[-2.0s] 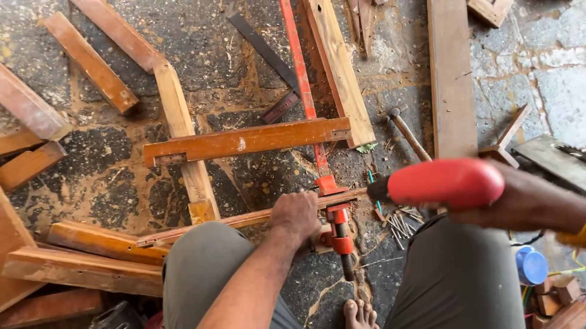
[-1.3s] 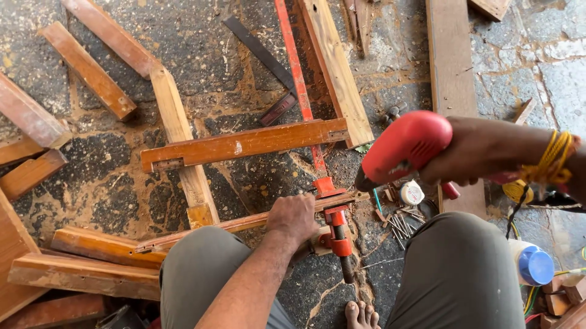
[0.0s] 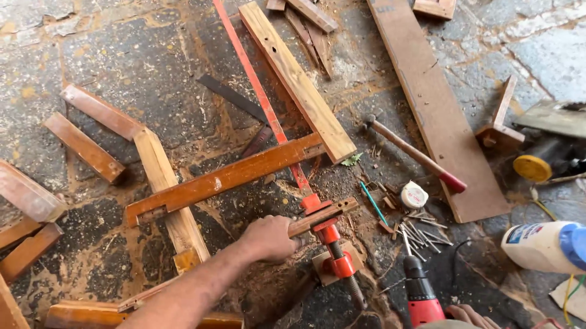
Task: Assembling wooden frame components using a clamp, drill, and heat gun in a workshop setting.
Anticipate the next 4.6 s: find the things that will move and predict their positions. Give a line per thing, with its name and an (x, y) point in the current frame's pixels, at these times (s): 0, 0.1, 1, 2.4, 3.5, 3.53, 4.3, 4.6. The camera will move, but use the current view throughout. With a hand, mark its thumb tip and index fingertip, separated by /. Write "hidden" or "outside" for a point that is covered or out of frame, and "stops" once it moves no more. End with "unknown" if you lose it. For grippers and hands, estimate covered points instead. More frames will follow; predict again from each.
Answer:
red electric drill: (425, 306) (418, 308) (424, 324) stops
varnished wooden rail with drilled ends: (240, 253) (236, 257) (240, 248) (133, 245) (216, 228) (217, 230) (243, 244) (236, 245)
left hand: (298, 244)/(290, 239) (299, 242)/(283, 238) (287, 240)/(280, 231) (58, 233)/(59, 217) (153, 218)/(172, 222) (156, 222)/(175, 226) (277, 233)/(258, 234) (276, 238)/(279, 218)
right hand: (453, 323)/(446, 303) (443, 321)/(440, 303) (353, 282)/(349, 297) (345, 280)/(340, 287) (346, 206)/(341, 188) (346, 205)/(341, 188) (349, 210)/(341, 191) (342, 230)/(340, 231)

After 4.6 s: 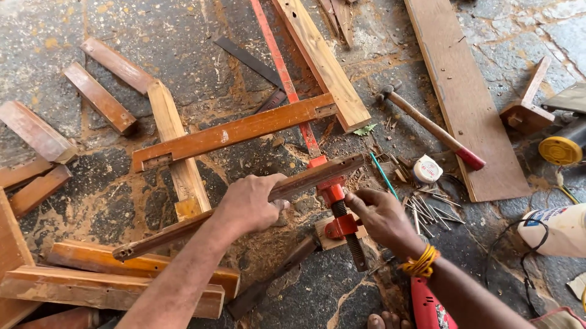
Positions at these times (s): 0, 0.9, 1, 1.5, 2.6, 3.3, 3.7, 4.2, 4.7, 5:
left hand: (280, 203)/(286, 185) (275, 199)/(280, 185) (277, 197)/(280, 184) (284, 203)/(279, 186) (283, 209)/(284, 191) (283, 208)/(285, 195) (277, 209)/(288, 196) (286, 206)/(289, 197) (279, 204)/(288, 186) (283, 203)/(284, 175)
right hand: (351, 202)/(350, 205) (347, 193)/(353, 182) (345, 191)/(348, 178) (350, 191)/(355, 171) (343, 264)/(359, 257) (336, 257)/(352, 257) (353, 248)/(353, 251) (359, 245)/(354, 251) (362, 248)/(349, 254) (355, 250)/(358, 250)

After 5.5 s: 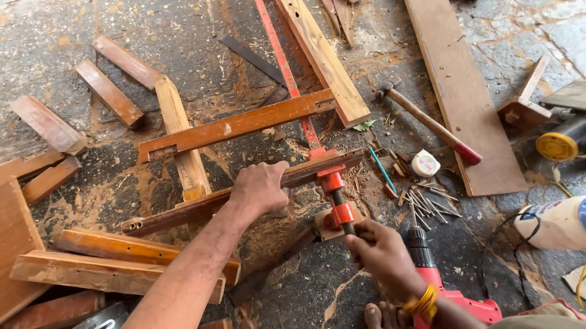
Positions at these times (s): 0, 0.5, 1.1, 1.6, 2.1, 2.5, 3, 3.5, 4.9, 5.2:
red electric drill: (435, 287) (435, 287) (435, 287) (453, 248) (469, 214) outside (429, 64) (400, 41) (398, 57) (397, 60)
varnished wooden rail with drilled ends: (241, 193) (241, 189) (242, 188) (283, 163) (279, 121) (232, 142) (184, 90) stops
left hand: (273, 192)/(278, 175) (275, 191)/(279, 175) (277, 189)/(281, 174) (297, 187)/(295, 178) (313, 176)/(309, 167) (303, 178)/(297, 158) (313, 143)/(312, 145) outside/(407, 33) (383, 1)/(402, 37) (379, 6)/(399, 39)
right hand: (349, 238)/(349, 236) (326, 240)/(337, 220) (328, 232)/(333, 233) unknown

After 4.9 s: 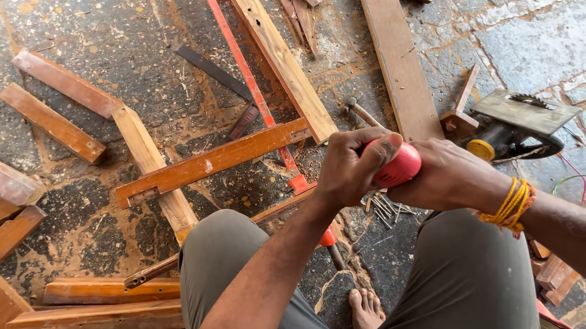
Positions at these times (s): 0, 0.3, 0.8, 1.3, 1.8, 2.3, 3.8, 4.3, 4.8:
red electric drill: (396, 164) (396, 166) (395, 165) (392, 167) (378, 169) (377, 171) (366, 199) (403, 154) (411, 175)
varnished wooden rail with drilled ends: (259, 218) (259, 218) (259, 218) (259, 218) (259, 218) (223, 226) stops
left hand: (395, 140)/(399, 145) (391, 140)/(396, 145) (391, 141)/(398, 143) (388, 144)/(393, 144) (312, 173)/(311, 158) (308, 213)/(296, 172) (299, 208)/(302, 198) stops
right hand: (384, 195)/(394, 170) (382, 196)/(395, 173) (382, 195)/(395, 170) (383, 199)/(397, 173) (387, 197)/(394, 172) (387, 200)/(400, 174) (387, 219)/(380, 193) (408, 189)/(411, 177) (411, 208)/(412, 186)

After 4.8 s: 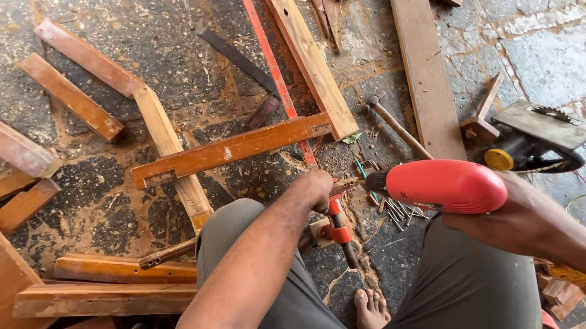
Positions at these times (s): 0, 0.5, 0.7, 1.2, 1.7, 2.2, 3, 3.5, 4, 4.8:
red electric drill: (441, 186) (407, 184) (410, 186) (401, 176) (395, 178) (386, 178) (398, 203) (426, 162) hidden (432, 278)
varnished wooden rail with drilled ends: (252, 223) (251, 221) (251, 224) (250, 219) (249, 222) (247, 220) (247, 226) (250, 222) (255, 221) (280, 208)
left hand: (318, 211)/(318, 200) (319, 210)/(318, 198) (319, 210)/(320, 197) (323, 207)/(322, 196) (326, 203)/(325, 196) (329, 201)/(328, 197) (326, 203)/(328, 194) (323, 208)/(322, 193) (322, 207)/(320, 195) (321, 209)/(314, 182)
right hand: (443, 222)/(444, 198) (428, 217)/(423, 192) (420, 212)/(425, 192) (427, 210)/(443, 184) (428, 211)/(430, 182) (428, 210)/(437, 187) (417, 216)/(423, 190) (416, 190)/(424, 175) (408, 255)/(409, 234) unknown

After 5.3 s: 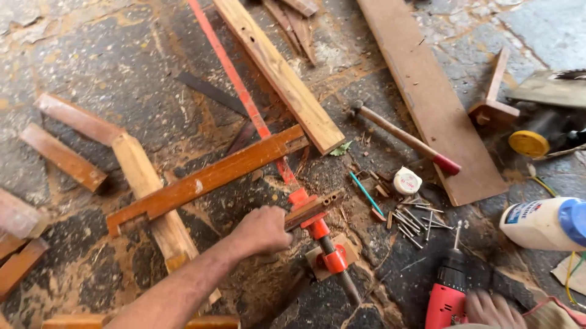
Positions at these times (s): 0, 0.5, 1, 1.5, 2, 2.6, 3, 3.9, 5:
varnished wooden rail with drilled ends: (236, 247) (229, 254) (224, 251) (143, 173) (179, 142) (173, 146) stops
orange notched wooden rail with white spot: (207, 181) (207, 181) (207, 181) (207, 181) (207, 181) (194, 216) (211, 235) (206, 254) (231, 237)
long red bar clamp with screw: (299, 198) (302, 195) (303, 192) (296, 189) (296, 190) (289, 190) (291, 196) (290, 193) (297, 204)
left hand: (286, 238)/(281, 229) (277, 237)/(271, 230) (275, 236)/(281, 215) (182, 166)/(216, 142) (220, 155)/(212, 118) (235, 217)/(233, 172) (236, 230)/(241, 190) (264, 239)/(249, 233) (275, 234)/(270, 222)
right hand: (457, 312)/(461, 294) (345, 277)/(346, 287) (346, 281)/(348, 279) (329, 287)/(346, 273) (340, 264)/(340, 261) (326, 270)/(328, 266) (323, 278)/(331, 268) (322, 284)/(339, 279) (296, 246)/(317, 212)

